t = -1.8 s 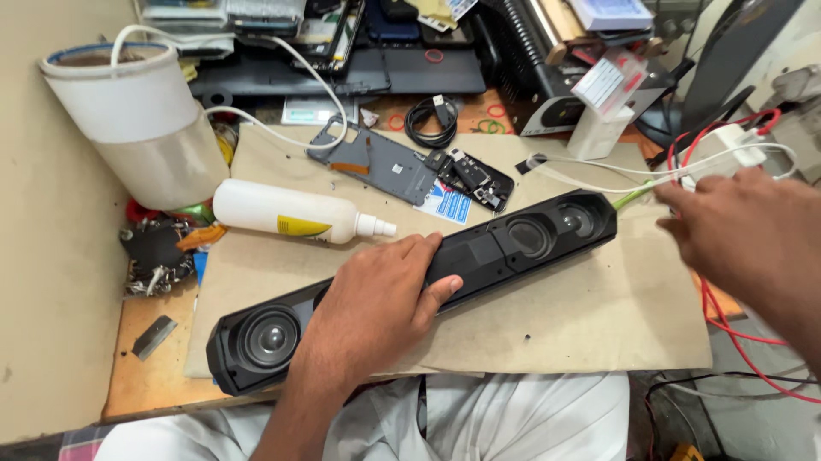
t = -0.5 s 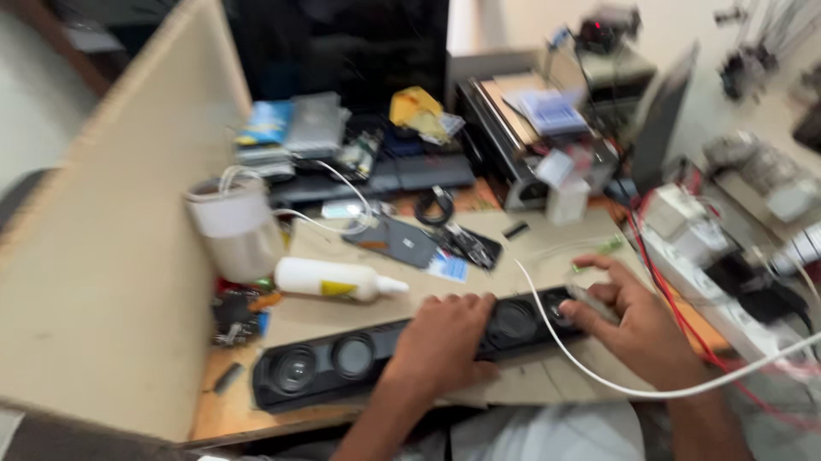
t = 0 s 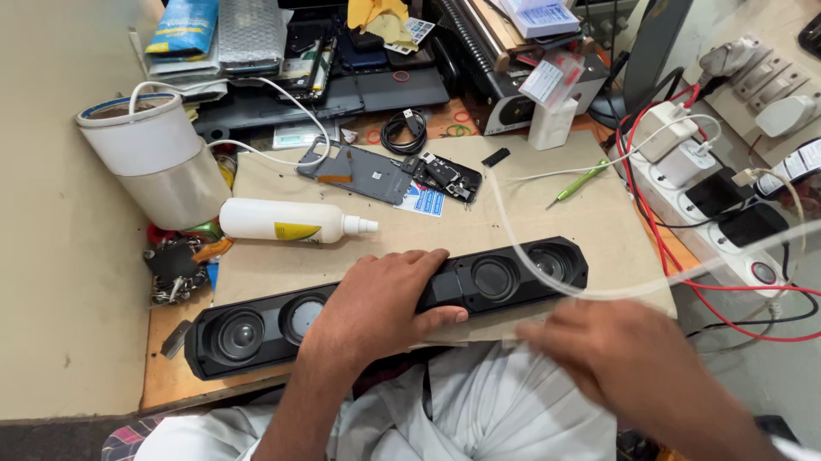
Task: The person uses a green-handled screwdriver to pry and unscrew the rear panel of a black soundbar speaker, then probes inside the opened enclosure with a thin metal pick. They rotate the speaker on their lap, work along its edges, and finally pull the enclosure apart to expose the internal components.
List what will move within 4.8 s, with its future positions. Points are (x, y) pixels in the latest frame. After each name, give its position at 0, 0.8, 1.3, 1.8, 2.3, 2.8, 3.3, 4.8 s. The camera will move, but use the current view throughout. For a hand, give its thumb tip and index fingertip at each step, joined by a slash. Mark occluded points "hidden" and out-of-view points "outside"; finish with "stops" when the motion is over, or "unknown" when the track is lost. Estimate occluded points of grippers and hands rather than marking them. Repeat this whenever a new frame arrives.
metal tweezers: hidden hidden (595, 336) (590, 347) (570, 350) (643, 302) hidden (615, 287)
left hand: (462, 320)/(439, 259) (474, 321)/(436, 278) (477, 321)/(437, 281) (473, 311)/(431, 277) (466, 332)/(429, 277) (493, 314)/(463, 252) (495, 307)/(463, 262) (522, 274)/(515, 221)
right hand: (558, 364)/(537, 342) (550, 328)/(553, 320) (553, 343)/(541, 308) (538, 333)/(537, 316) (531, 329)/(536, 311) (615, 313)/(600, 292) (601, 313)/(605, 307) (579, 276)/(574, 262)

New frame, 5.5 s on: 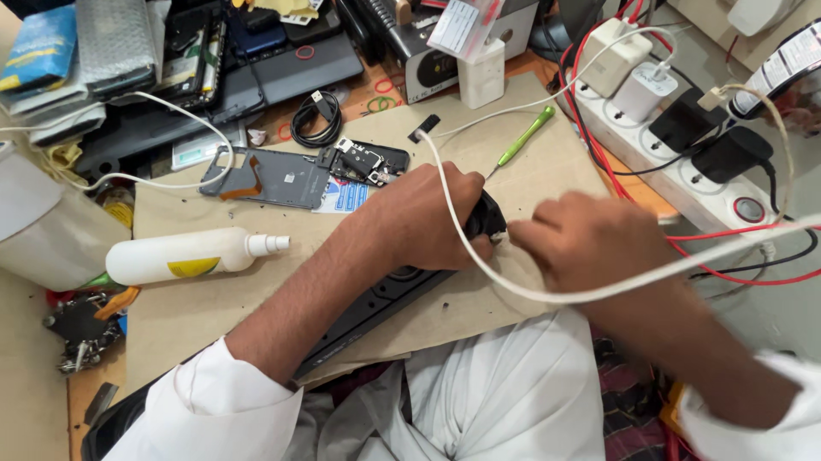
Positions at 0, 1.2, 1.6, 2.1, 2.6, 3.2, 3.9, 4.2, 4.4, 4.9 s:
black soundbar speaker: (314, 327) (307, 315) (306, 320) (299, 325) (296, 308) (297, 314) (298, 327) (298, 323) (296, 323) (296, 312)
metal tweezers: (564, 243) (562, 227) (575, 226) (592, 225) (573, 233) (583, 230) (596, 227) (601, 244) (592, 252) (569, 248)
left hand: (480, 250)/(453, 212) (475, 224)/(452, 199) (487, 243)/(486, 195) (487, 261)/(460, 205) (473, 239)/(468, 187) (477, 246)/(478, 203) (487, 263)/(467, 209) (486, 262)/(464, 206) (487, 256)/(464, 204) (481, 240)/(465, 200)
right hand: (524, 241)/(514, 230) (518, 222)/(508, 212) (544, 197)/(548, 198) (547, 252)/(536, 237) (527, 235)/(515, 221) (542, 212)/(551, 216) (553, 252)/(545, 244) (548, 250)/(531, 235) (543, 251)/(527, 237) (524, 239)/(519, 231)

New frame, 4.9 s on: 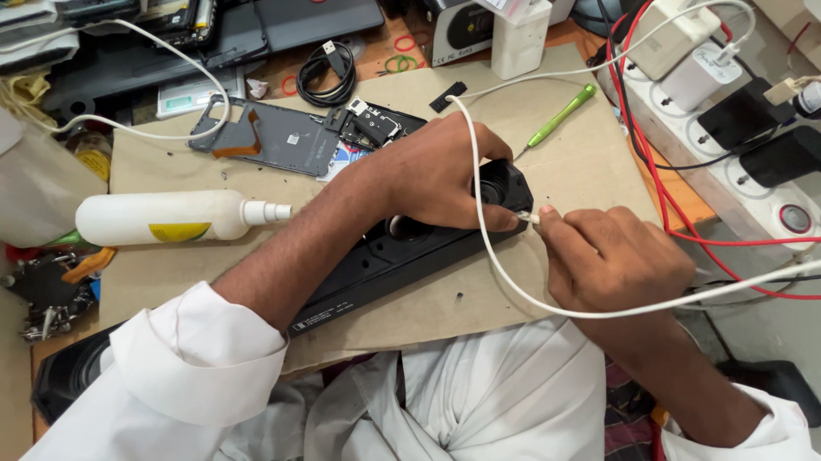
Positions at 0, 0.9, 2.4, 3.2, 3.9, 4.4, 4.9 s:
black soundbar speaker: (295, 288) (295, 286) (379, 275) outside outside outside outside
metal tweezers: (603, 243) (657, 191) (608, 216) (524, 206) (443, 213) stops
left hand: (505, 226)/(487, 181) (497, 233)/(497, 171) (460, 288)/(469, 208) outside/(410, 220) outside/(68, 361) (204, 391)/(208, 332) (254, 394)/(209, 309)
right hand: (551, 229)/(548, 220) (712, 178)/(719, 185) (586, 226)/(602, 213) (491, 201)/(499, 177) outside/(393, 366) (243, 386)/(253, 326) (272, 388)/(297, 290)

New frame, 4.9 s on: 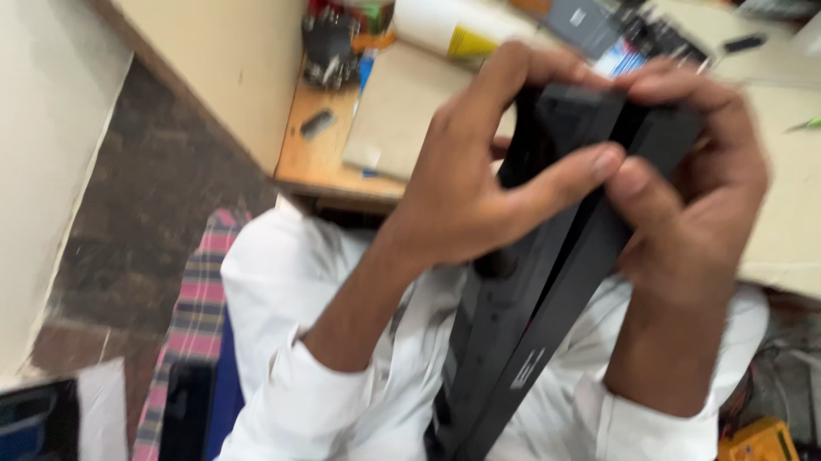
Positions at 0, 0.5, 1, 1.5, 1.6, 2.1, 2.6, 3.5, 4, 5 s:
black soundbar speaker: (532, 307) (526, 294) (594, 240) (650, 198) (653, 195) (651, 187) (664, 201) (680, 196) (682, 192) (706, 195)
left hand: (597, 169)/(566, 89) (595, 143)/(560, 86) outside/(586, 4) (638, 243)/(651, 223) (628, 240)/(645, 228) (613, 216)/(635, 204) (637, 239)/(638, 209) (643, 189)/(638, 177) (680, 180)/(657, 172) (685, 187)/(658, 161)
right hand: (622, 170)/(646, 110) (582, 254)/(615, 157) (626, 252)/(605, 201) (650, 171)/(675, 89) (650, 166)/(678, 84) (659, 185)/(692, 104) (697, 203)/(724, 119) (699, 247)/(787, 148) (714, 232)/(783, 143) (738, 256)/outside

